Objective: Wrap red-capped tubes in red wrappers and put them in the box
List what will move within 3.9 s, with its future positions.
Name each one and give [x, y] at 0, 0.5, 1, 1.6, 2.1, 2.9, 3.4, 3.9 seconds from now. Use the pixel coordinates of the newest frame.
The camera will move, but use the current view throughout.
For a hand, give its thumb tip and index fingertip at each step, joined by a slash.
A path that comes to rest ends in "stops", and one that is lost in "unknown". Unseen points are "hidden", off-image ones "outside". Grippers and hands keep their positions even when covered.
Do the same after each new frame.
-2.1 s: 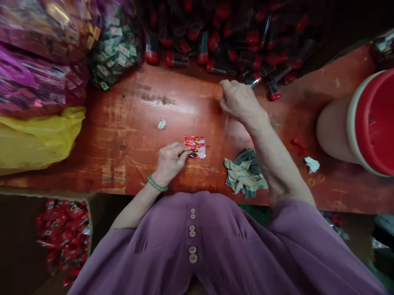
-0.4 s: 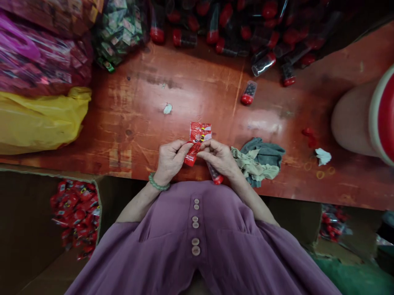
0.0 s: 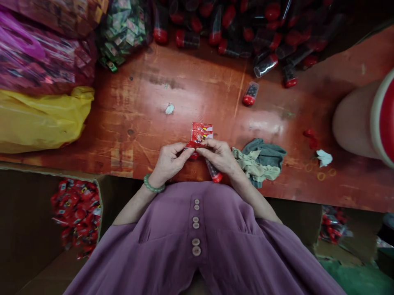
clear tube with red cap: [214, 171] [213, 174] [227, 156] [204, 145] [204, 148] [204, 145] [201, 144] [191, 137]
red printed wrapper: [193, 147] [188, 146] [185, 151] [187, 153] [190, 155] [197, 150] [193, 147] [176, 128]
left hand: [194, 149]/[197, 152] [191, 150]/[185, 152] [194, 156]/[188, 153] [193, 158]/[187, 158] [195, 160]/[192, 159] [203, 154]/[204, 157] [197, 146]/[197, 141] [185, 133]/[184, 135]
right hand: [195, 150]/[195, 152] [203, 156]/[206, 167] [225, 152]/[227, 143] [206, 145]/[213, 139] [202, 149]/[202, 143] [206, 142]/[212, 138] [204, 143]/[210, 141] [199, 141]/[200, 139]

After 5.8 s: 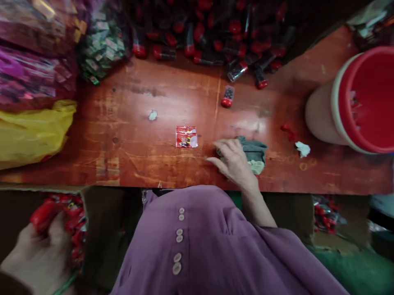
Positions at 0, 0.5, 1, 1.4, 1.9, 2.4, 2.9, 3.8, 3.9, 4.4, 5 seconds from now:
clear tube with red cap: [228, 97] [228, 97] [228, 97] [222, 106] [214, 120] [206, 142] [208, 141] [208, 138] [207, 141] [199, 154] [198, 160]
red printed wrapper: hidden hidden hidden [190, 141] [188, 139] [188, 139] [188, 140] [188, 144] [187, 144] [183, 149] [183, 157]
pale green rag: [254, 166] [238, 166] [249, 168] [241, 164] stops
right hand: [207, 159]/[211, 146] [232, 155]/[229, 159] [245, 130]/[243, 135] [225, 103]/[215, 97] [213, 122]/[210, 118] [203, 143]/[200, 136] [204, 140]/[203, 136] [204, 136]/[203, 132] [207, 139]/[204, 134] [199, 153]/[196, 148] [195, 157]/[187, 150]

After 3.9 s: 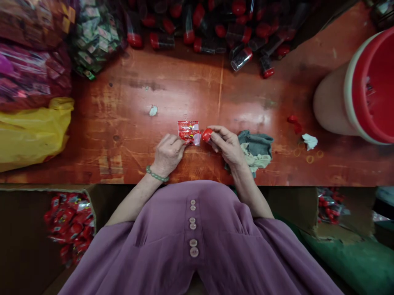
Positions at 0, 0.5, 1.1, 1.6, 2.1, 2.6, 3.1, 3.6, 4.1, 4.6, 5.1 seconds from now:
clear tube with red cap: [210, 135] [202, 149] [201, 156] [197, 155] [186, 146] [180, 144] [176, 141] [175, 138] [176, 136] [171, 140] [166, 144]
red printed wrapper: [190, 139] [185, 145] [186, 153] [189, 152] [172, 137] [162, 131] [161, 126] [162, 120] [163, 121] [160, 127] [155, 133]
left hand: [186, 142]/[184, 145] [180, 146]/[182, 149] [181, 154]/[188, 154] [187, 158]/[197, 154] [177, 150]/[178, 137] [174, 139]/[176, 141] [167, 132]/[174, 135] [169, 130]/[171, 129] [171, 128]/[175, 128] [163, 131]/[169, 130] [161, 136]/[165, 141]
right hand: [210, 133]/[207, 129] [203, 149]/[199, 143] [199, 153]/[190, 145] [193, 150]/[192, 147] [186, 144]/[186, 140] [184, 152]/[182, 142] [178, 149]/[180, 143] [175, 145]/[179, 144] [177, 143]/[182, 140] [174, 149]/[179, 146] [173, 150]/[178, 149]

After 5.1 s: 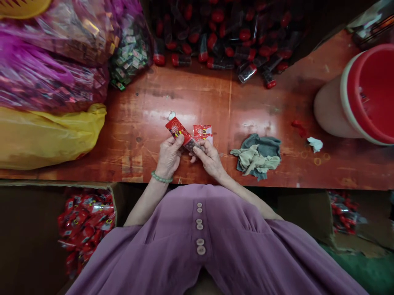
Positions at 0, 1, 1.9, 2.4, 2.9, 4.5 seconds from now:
clear tube with red cap: [188, 143] [192, 142] [195, 138] [195, 136] [197, 140] hidden
red printed wrapper: [179, 133] [182, 127] [186, 125] [186, 122] [186, 131] hidden
left hand: [185, 135]/[185, 141] [192, 137]/[189, 138] [194, 133]/[191, 133] [192, 132]/[192, 132] [196, 138]/[192, 140] unknown
right hand: [194, 148]/[195, 148] [191, 150]/[193, 146] [194, 145]/[195, 143] [195, 141]/[194, 140] [196, 147]/[196, 145] [204, 150]/[203, 136]

